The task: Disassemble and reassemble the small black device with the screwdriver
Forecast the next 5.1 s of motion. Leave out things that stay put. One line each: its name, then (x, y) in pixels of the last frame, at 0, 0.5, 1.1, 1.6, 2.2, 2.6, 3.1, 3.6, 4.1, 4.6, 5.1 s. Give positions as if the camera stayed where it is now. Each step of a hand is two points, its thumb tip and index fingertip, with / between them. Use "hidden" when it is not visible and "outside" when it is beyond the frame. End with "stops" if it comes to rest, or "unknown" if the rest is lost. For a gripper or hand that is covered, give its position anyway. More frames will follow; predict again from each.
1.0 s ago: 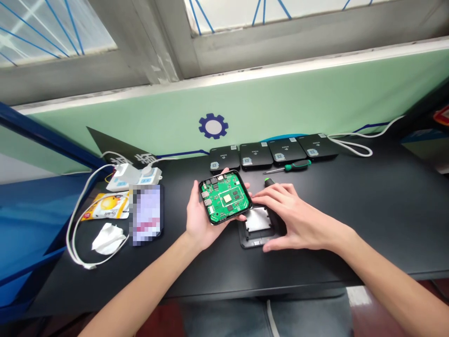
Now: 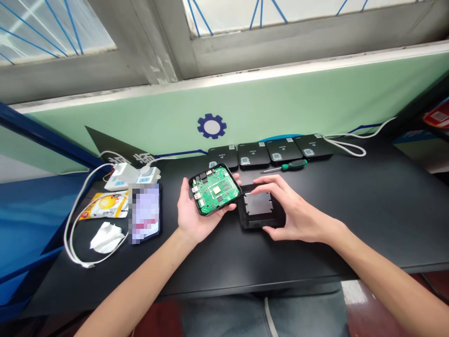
black device case with green circuit board: (214, 189) (218, 191) (216, 190) (216, 189) (219, 192) (231, 201) (230, 200) (236, 200) (226, 195) (229, 196) (232, 198)
black device cover with metal plate and label: (260, 206) (260, 195) (259, 190) (258, 193) (257, 194) (268, 213) (277, 205) (298, 165) (290, 169) (290, 170) (279, 174)
left hand: (190, 175)/(224, 168) (194, 176)/(225, 170) (193, 176)/(223, 169) (193, 177)/(222, 170) (197, 177)/(230, 172) (211, 183)/(245, 181) (211, 183)/(246, 183) (210, 180)/(245, 180) (211, 182)/(237, 172) (214, 180)/(241, 174) (219, 183)/(239, 175)
right hand: (267, 227)/(252, 197) (263, 218)/(266, 159) (269, 193)/(255, 183) (264, 221)/(262, 167) (253, 219)/(258, 170) (254, 219)/(272, 179) (251, 227)/(279, 171) (325, 149)/(277, 158) (312, 154)/(271, 162) (316, 158)/(270, 163) (282, 195)/(275, 161)

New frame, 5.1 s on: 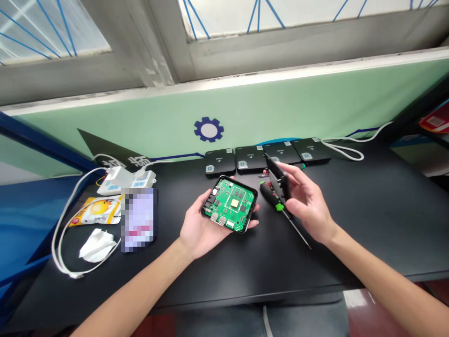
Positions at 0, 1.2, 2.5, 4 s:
black device case with green circuit board: (229, 204) (243, 205) (244, 214) (247, 211)
black device cover with metal plate and label: (277, 180) (301, 166) (271, 182) (249, 209)
left hand: (216, 189)/(236, 180) (218, 188)/(247, 191) (249, 211)/(244, 211) (241, 206)/(246, 192)
right hand: (280, 202)/(272, 166) (324, 154)/(288, 159) (279, 198)/(272, 178) (244, 231)/(247, 206)

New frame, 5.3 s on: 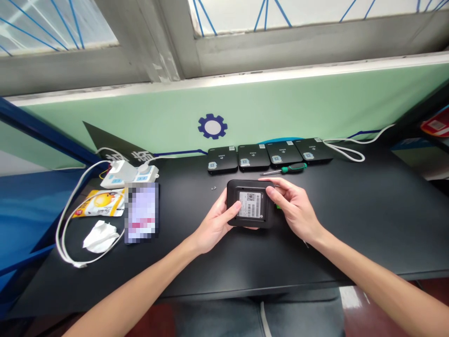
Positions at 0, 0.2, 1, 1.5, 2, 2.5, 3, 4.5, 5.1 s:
black device case with green circuit board: (248, 205) (249, 205) (248, 209) (248, 208) (249, 209) (252, 213) (244, 198) (245, 210) (249, 217)
black device cover with metal plate and label: (250, 204) (250, 204) (248, 211) (248, 211) (249, 211) (252, 214) (244, 196) (245, 209) (249, 216)
left hand: (244, 202)/(247, 185) (244, 204)/(248, 184) (236, 194)/(244, 191) (236, 194)/(243, 191) (236, 194)/(243, 193) (236, 193)/(245, 194) (230, 186)/(233, 189) (242, 198)/(244, 194) (237, 193)/(247, 207)
right hand: (266, 188)/(258, 183) (266, 188)/(261, 185) (261, 195)/(256, 190) (262, 194)/(256, 191) (261, 194)/(255, 191) (263, 191)/(257, 190) (261, 194)/(257, 187) (262, 191)/(257, 200) (262, 192)/(261, 204)

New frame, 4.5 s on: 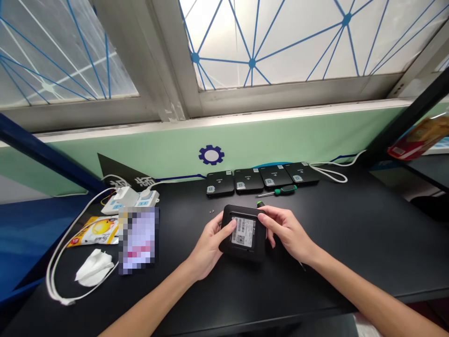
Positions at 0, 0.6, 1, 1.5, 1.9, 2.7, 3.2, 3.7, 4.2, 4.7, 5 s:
black device case with green circuit board: (243, 233) (247, 240) (246, 240) (248, 239) (247, 238) (247, 236) (249, 243) (250, 243) (247, 238) (247, 244) (256, 244)
black device cover with metal plate and label: (243, 232) (246, 239) (246, 239) (248, 238) (247, 238) (247, 237) (249, 243) (250, 243) (247, 237) (247, 243) (256, 242)
left hand: (239, 221)/(241, 216) (234, 217)/(245, 229) (233, 216)/(244, 228) (235, 217)/(245, 230) (234, 217)/(245, 227) (234, 217)/(246, 226) (240, 224)/(245, 229) (243, 227)/(243, 228) (234, 217)/(241, 223) (241, 227)/(240, 216) (252, 259)/(247, 213)
right hand: (257, 214)/(253, 222) (257, 214)/(257, 227) (257, 215)/(256, 225) (257, 214)/(261, 226) (256, 217)/(256, 225) (257, 217)/(266, 229) (255, 219)/(261, 231) (254, 219)/(251, 222) (251, 229)/(248, 210) (250, 229)/(249, 213) (255, 222)/(248, 215)

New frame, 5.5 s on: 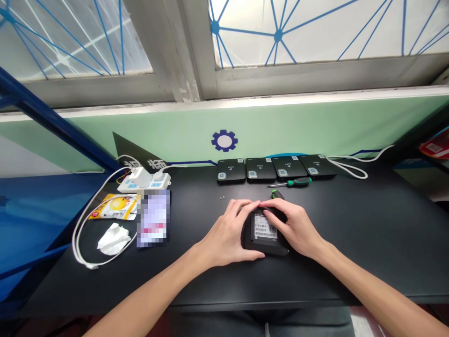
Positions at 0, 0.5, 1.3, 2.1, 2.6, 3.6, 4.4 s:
black device case with green circuit board: (265, 232) (261, 224) (258, 228) stops
black device cover with metal plate and label: (265, 229) (260, 221) (258, 225) stops
left hand: (260, 256)/(262, 202) (261, 247)/(258, 203) (225, 196)/(216, 197) (222, 195)/(223, 198) (220, 196)/(220, 199) (214, 182)/(214, 192) (210, 182)/(211, 189)
right hand: (266, 211)/(259, 207) (270, 210)/(261, 207) (260, 226)/(253, 214) (258, 227)/(251, 217) (258, 226)/(250, 216) (246, 206)/(245, 205) (222, 196)/(225, 200)

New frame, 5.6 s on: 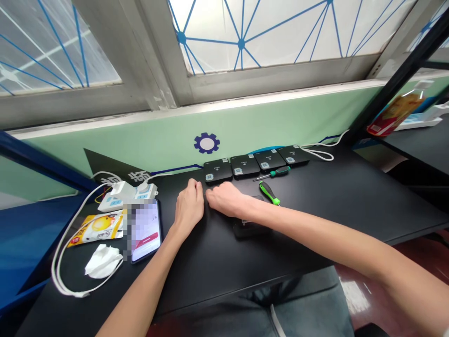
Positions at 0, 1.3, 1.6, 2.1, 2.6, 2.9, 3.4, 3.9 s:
left hand: (199, 183)/(201, 191) (236, 202)/(239, 203) (235, 202)/(240, 203) (235, 203)/(242, 201) (248, 205)/(250, 205) (248, 203)/(247, 210) (245, 200)/(241, 208) (242, 202)/(234, 200)
right hand: (215, 197)/(215, 203) (258, 176)/(261, 185) (260, 174)/(262, 184) (259, 175)/(262, 185) (249, 193)/(247, 200) (247, 201)/(244, 207) (252, 194)/(242, 194) (255, 195)/(255, 194)

